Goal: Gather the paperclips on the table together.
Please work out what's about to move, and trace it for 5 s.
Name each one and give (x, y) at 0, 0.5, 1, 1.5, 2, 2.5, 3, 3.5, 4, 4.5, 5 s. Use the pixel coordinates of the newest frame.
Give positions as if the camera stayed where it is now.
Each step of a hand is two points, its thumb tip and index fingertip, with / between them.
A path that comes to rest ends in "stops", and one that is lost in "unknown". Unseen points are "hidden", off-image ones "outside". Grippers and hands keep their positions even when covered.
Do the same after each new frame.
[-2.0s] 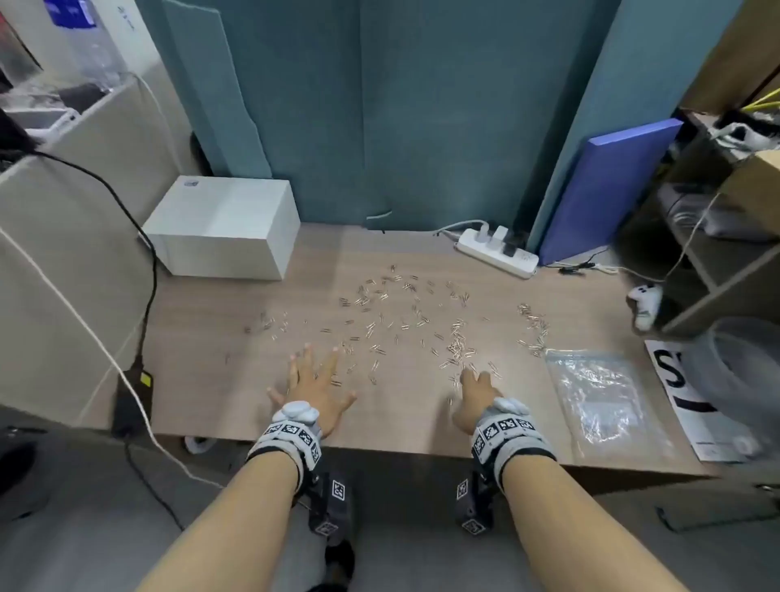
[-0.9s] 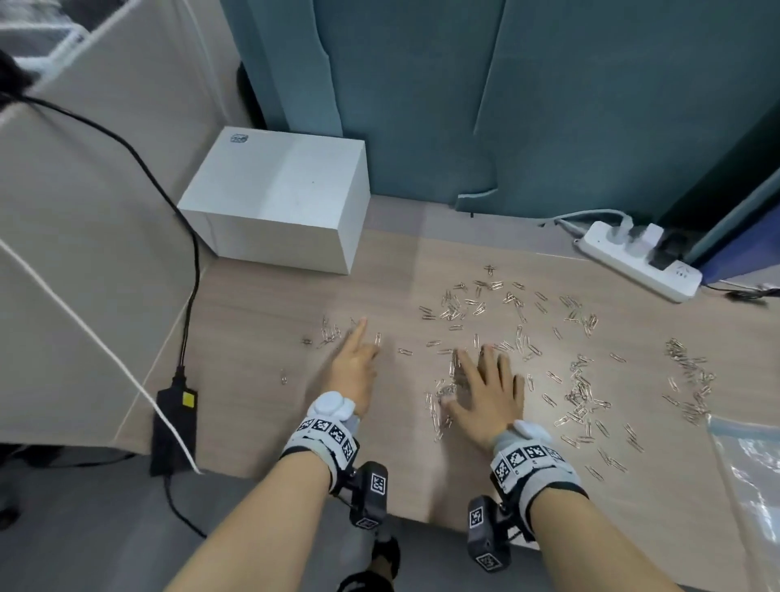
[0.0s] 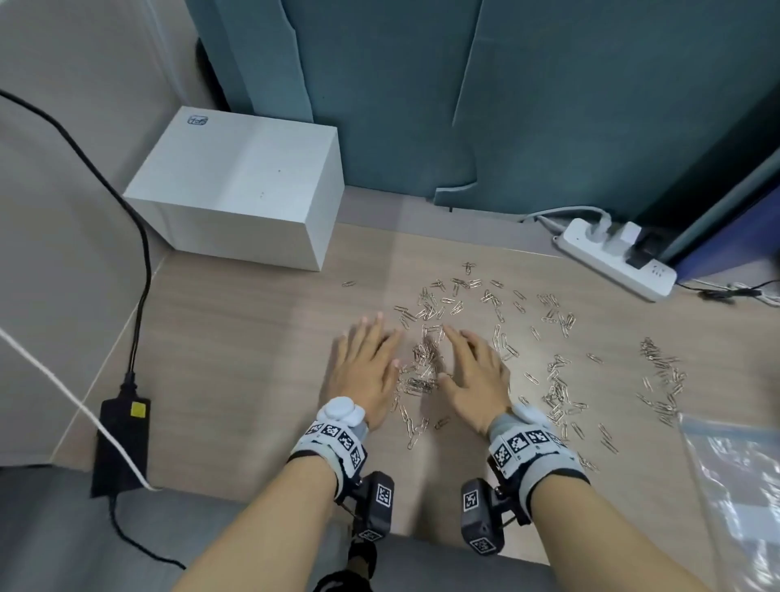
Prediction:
bunch of silver paperclips: (457, 348) (465, 333) (444, 335) (462, 338) (459, 362) (479, 390) (497, 387) (535, 379) (520, 363) stops
left hand: (392, 360)/(396, 327) (440, 361)/(437, 324) (425, 307)/(415, 273) (477, 282)/(481, 255) (480, 316)/(490, 292) (467, 419)/(455, 360) (491, 409)/(473, 356) (526, 375)/(522, 330) (592, 375)/(594, 334) (680, 400)/(700, 372) (614, 373)/(612, 333)
right hand: (439, 372)/(446, 325) (465, 360)/(470, 321) (482, 326)/(491, 291) (500, 300)/(510, 269) (487, 327)/(496, 296) (512, 403)/(523, 360) (542, 425)/(567, 392) (562, 406)/(594, 373) (625, 410)/(648, 374) (693, 410)/(706, 374) (655, 388)/(651, 348)

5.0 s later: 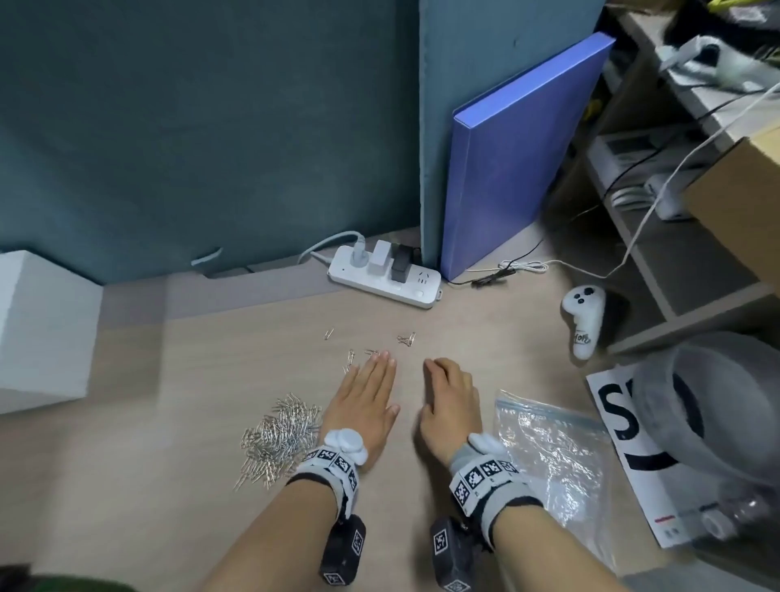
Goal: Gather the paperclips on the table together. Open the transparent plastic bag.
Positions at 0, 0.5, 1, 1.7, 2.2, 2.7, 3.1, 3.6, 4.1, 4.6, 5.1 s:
bunch of silver paperclips: (280, 438) (270, 429) (273, 437) (282, 439) (306, 427) (314, 434) (334, 426) (295, 423) stops
transparent zip plastic bag: (557, 470) (557, 470) (557, 470) (557, 470) (557, 470) (557, 470) (557, 470) (535, 434) (459, 405) (433, 409) (443, 408)
left hand: (394, 403)/(388, 361) (358, 370)/(350, 335) (371, 407)/(376, 367) (301, 486)/(273, 423) (309, 445)/(295, 398) (333, 473)/(309, 401) (322, 429)/(322, 391) (350, 439)/(362, 409) (375, 446)/(381, 440) (390, 446)/(388, 449) (391, 426)/(389, 442)
right hand: (432, 406)/(427, 364) (395, 382)/(389, 335) (395, 414)/(396, 367) (310, 457)/(308, 408) (319, 475)/(320, 421) (343, 477)/(344, 419) (353, 440)/(362, 403) (440, 445)/(447, 407) (398, 474)/(432, 444) (405, 446)/(397, 447) (399, 439)/(395, 437)

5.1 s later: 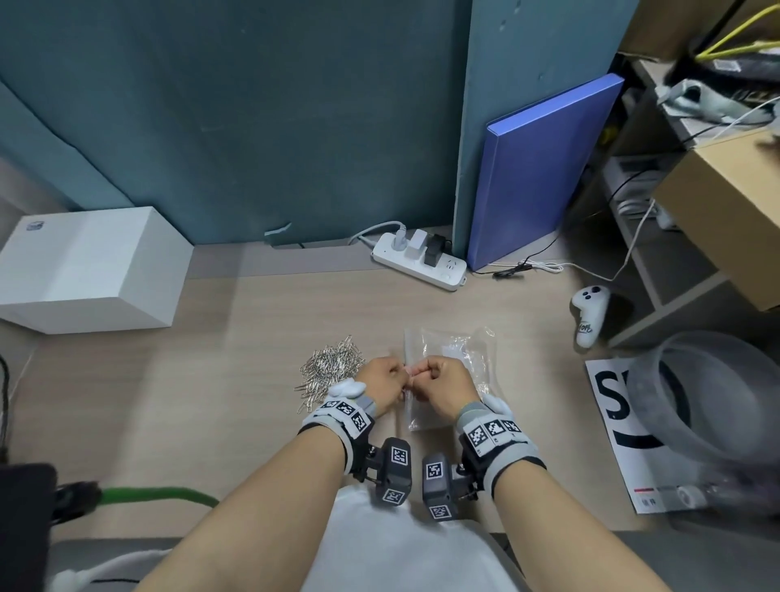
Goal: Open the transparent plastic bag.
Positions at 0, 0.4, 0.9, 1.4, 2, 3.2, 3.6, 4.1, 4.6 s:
transparent zip plastic bag: (453, 372) (458, 367) (460, 368) (453, 366) (457, 373) (437, 363) (428, 371) (438, 372) (432, 353)
left hand: (408, 372)/(405, 385) (410, 366)/(411, 381) (408, 369)/(411, 375) (404, 375)/(409, 380) (421, 377)/(412, 380) (404, 355)/(425, 359) (427, 376)/(415, 375) (400, 410)/(431, 382) (401, 399)/(431, 356)
right hand: (413, 384)/(411, 381) (417, 377)/(414, 377) (415, 382)/(418, 375) (422, 374)/(427, 377) (422, 379)/(428, 374) (451, 373)/(430, 347) (443, 372)/(433, 378) (452, 393)/(445, 381) (443, 371)/(433, 360)

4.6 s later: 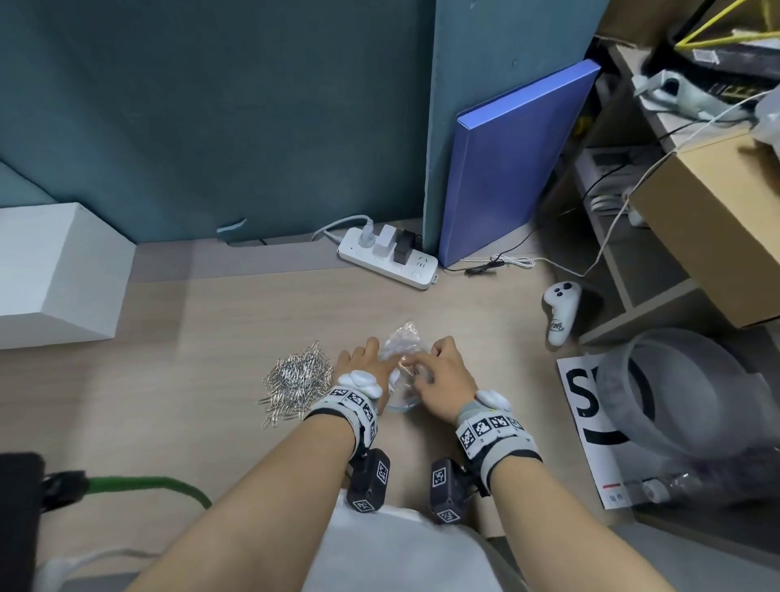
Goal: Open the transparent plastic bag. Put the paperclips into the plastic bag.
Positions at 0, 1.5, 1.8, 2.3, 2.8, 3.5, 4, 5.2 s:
bunch of silver paperclips: (296, 382) (306, 380) (284, 383) (292, 388) (292, 388) (278, 384) (294, 385) (292, 377)
transparent zip plastic bag: (403, 363) (394, 376) (397, 372) (406, 372) (431, 377) (408, 371) (394, 375) (401, 366)
left hand: (372, 410)/(403, 361) (312, 386)/(310, 383) (374, 370)/(367, 363) (393, 375)/(405, 362) (386, 391)/(383, 353) (343, 384)/(326, 351) (341, 394)/(314, 356) (383, 358)/(375, 361)
right hand: (415, 378)/(405, 367) (410, 381)/(407, 366) (408, 375)/(408, 362) (416, 377)/(410, 361) (452, 379)/(451, 360) (427, 371)/(420, 354) (410, 375)/(404, 357) (399, 370)/(396, 353)

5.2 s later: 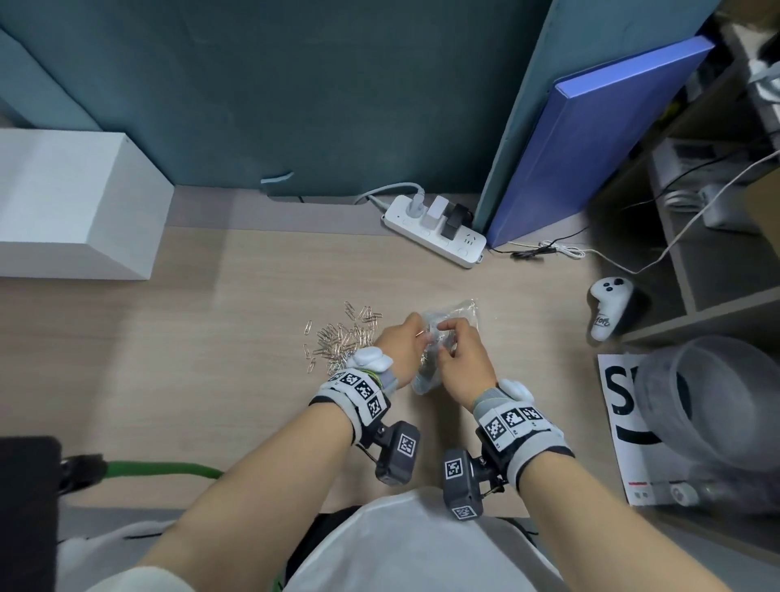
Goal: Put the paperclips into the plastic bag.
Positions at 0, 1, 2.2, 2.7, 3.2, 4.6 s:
bunch of silver paperclips: (344, 339) (344, 342) (334, 340) (356, 355) (420, 353) (440, 369)
left hand: (426, 331)/(417, 333) (403, 386)/(380, 326) (363, 356)/(357, 324) (376, 362)/(353, 319) (383, 349)/(384, 343) (432, 361)/(445, 353)
right hand: (442, 346)/(440, 328) (461, 356)/(458, 336) (464, 347)/(458, 327) (455, 352)/(448, 331) (452, 353)/(445, 332) (449, 364)/(445, 342)

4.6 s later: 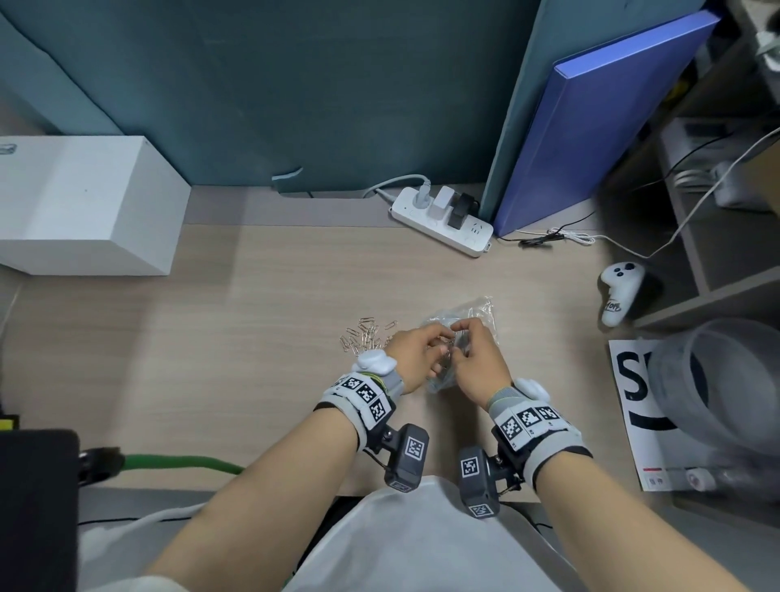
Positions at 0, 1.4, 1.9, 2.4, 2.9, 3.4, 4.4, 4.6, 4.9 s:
transparent zip plastic bag: (458, 337) (450, 351) (456, 349) stops
left hand: (439, 347)/(453, 339) (372, 358)/(375, 354) (428, 350)/(433, 347) (408, 364)/(403, 326) (387, 351)/(393, 354) (378, 376)/(383, 361) (424, 341)/(421, 330) (400, 367)/(369, 321) (382, 350)/(372, 318)
right hand: (457, 350)/(453, 329) (465, 357)/(460, 338) (466, 357)/(461, 336) (479, 358)/(473, 337) stops

